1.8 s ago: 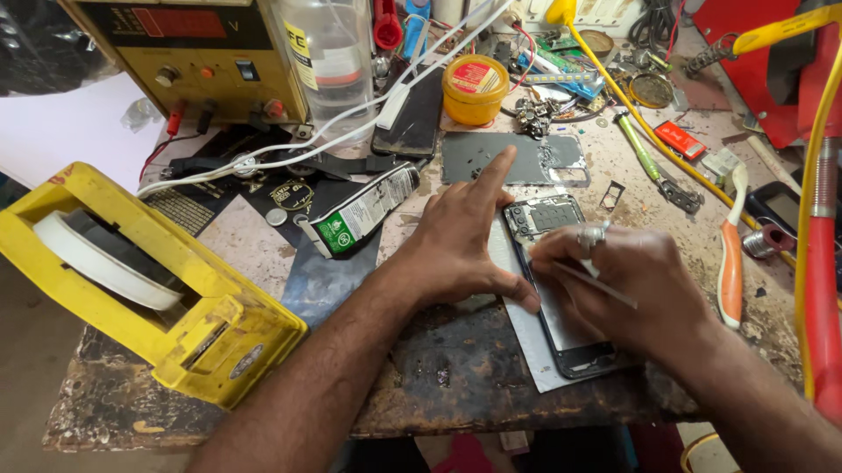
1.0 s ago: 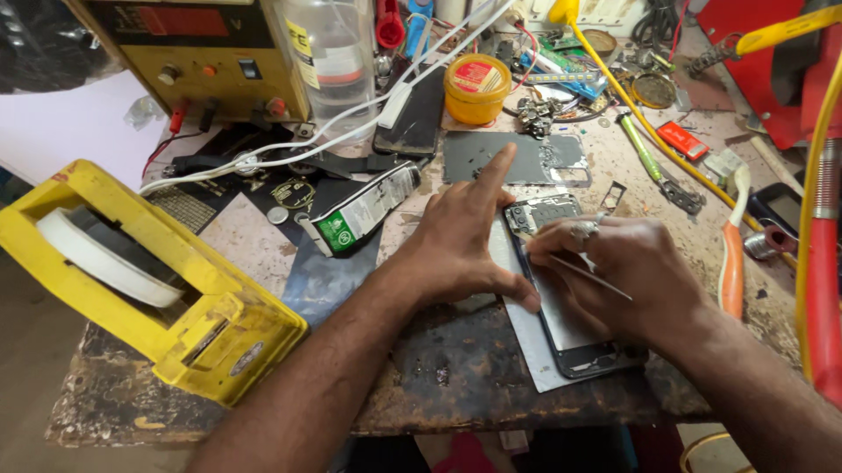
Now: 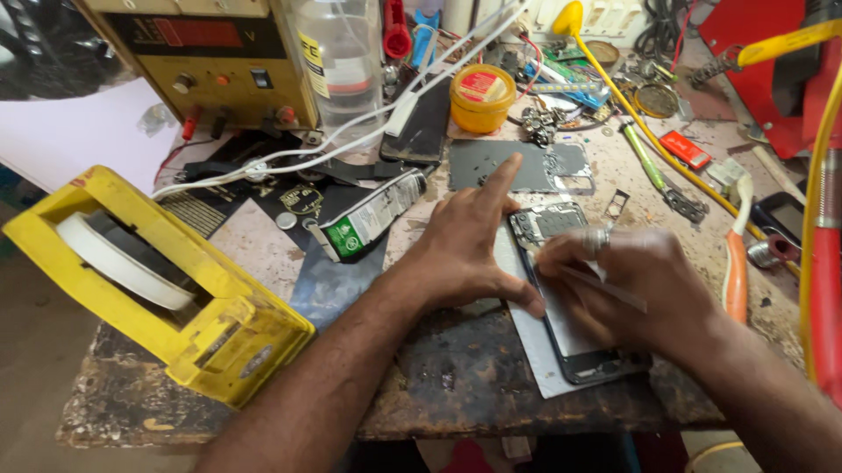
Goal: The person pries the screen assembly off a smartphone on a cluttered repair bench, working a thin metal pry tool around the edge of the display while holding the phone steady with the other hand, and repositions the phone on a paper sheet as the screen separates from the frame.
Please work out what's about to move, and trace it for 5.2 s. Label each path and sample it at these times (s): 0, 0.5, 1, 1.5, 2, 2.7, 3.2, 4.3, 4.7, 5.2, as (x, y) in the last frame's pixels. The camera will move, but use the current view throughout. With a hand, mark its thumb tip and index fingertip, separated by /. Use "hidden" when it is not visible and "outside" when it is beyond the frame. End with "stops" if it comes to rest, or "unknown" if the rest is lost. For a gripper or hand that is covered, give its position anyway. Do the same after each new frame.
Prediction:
thin metal pry tool: (588, 279) (595, 256) (586, 277) (587, 276) (645, 282) (614, 293) (618, 284) (558, 293) (556, 284) (558, 280)
left hand: (541, 316)/(511, 153) (536, 311)/(508, 153) (541, 311)/(519, 163) (534, 295)/(521, 231) (527, 242)/(512, 236) (468, 180)/(451, 193) (576, 409)/(550, 391) (521, 303)/(481, 174) (527, 304)/(481, 176) (532, 297)/(483, 170)
right hand: (549, 276)/(550, 260) (548, 259)/(548, 243) (547, 263)/(547, 251) (545, 263)/(545, 251) (595, 261)/(594, 246) (568, 277)/(573, 258) (569, 278)/(573, 253) (537, 288)/(527, 258) (540, 285)/(527, 262) (535, 279)/(525, 256)

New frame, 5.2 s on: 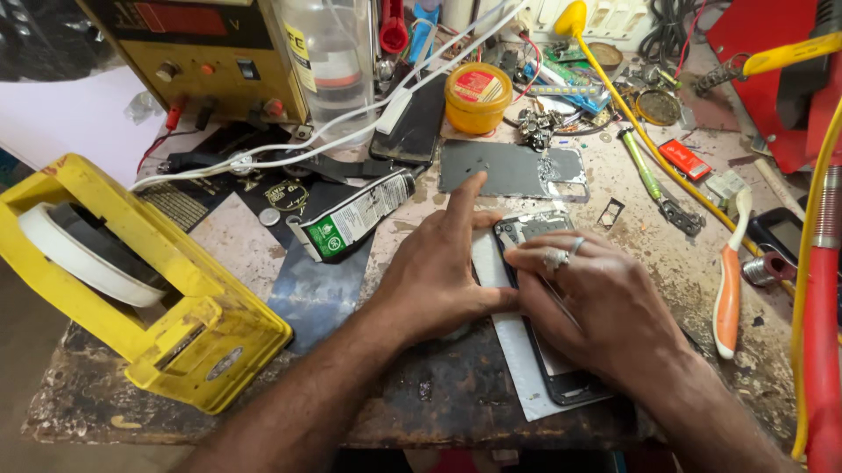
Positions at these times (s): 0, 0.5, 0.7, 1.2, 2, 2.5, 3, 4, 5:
opened smartphone: (553, 306) (553, 307) (556, 308) (555, 306) (557, 307) (552, 305) (541, 295) (511, 305) (506, 309)
thin metal pry tool: (549, 286) (549, 286) (553, 288) (546, 274) (571, 271) (633, 341) (602, 286) (591, 336) (656, 315)
white paper sheet: (514, 327) (514, 327) (514, 327) (514, 327) (514, 327) (514, 327) (514, 327) (569, 268) (566, 292)
left hand: (521, 302)/(478, 170) (523, 306)/(485, 169) (526, 304)/(482, 168) (523, 300)/(487, 174) (532, 300)/(491, 175) (500, 227)/(486, 225) (471, 205)/(448, 226) (533, 340)/(458, 239) (577, 361)/(481, 241)
right hand: (525, 285)/(516, 260) (526, 275)/(515, 249) (527, 277)/(519, 257) (523, 269)/(515, 240) (542, 268)/(541, 247) (562, 356)/(596, 333) (511, 348)/(576, 299) (546, 354)/(565, 337) (609, 304)/(610, 284)

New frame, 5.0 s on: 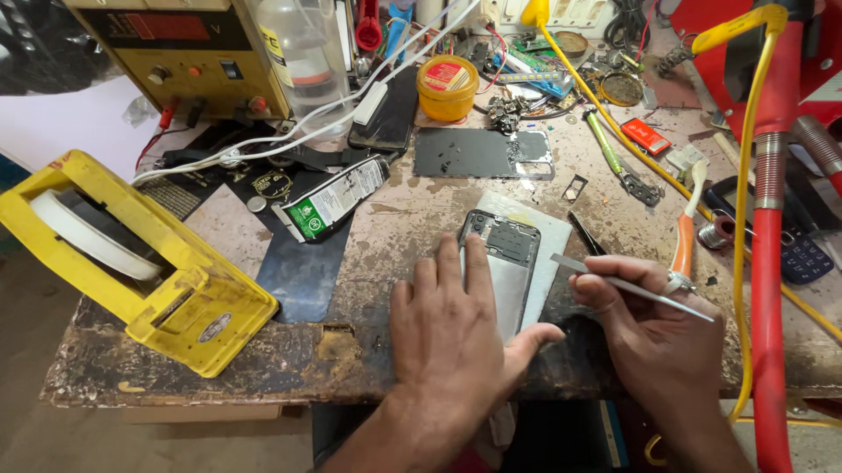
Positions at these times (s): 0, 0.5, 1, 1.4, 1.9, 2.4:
opened smartphone: (489, 289) (517, 330) (523, 342) stops
thin metal pry tool: (631, 288) (607, 324) (595, 326) (590, 337) (595, 340) (603, 327)
left hand: (557, 334)/(463, 226) (595, 469)/(532, 300) (570, 442)/(544, 311) (571, 458)/(546, 314) (577, 452)/(548, 312) (565, 451)/(547, 314)
right hand: (587, 280)/(588, 261) (575, 302)/(577, 284) (565, 305)/(570, 292) (562, 311)/(570, 295) (560, 305)/(572, 291) (570, 305)/(575, 292)

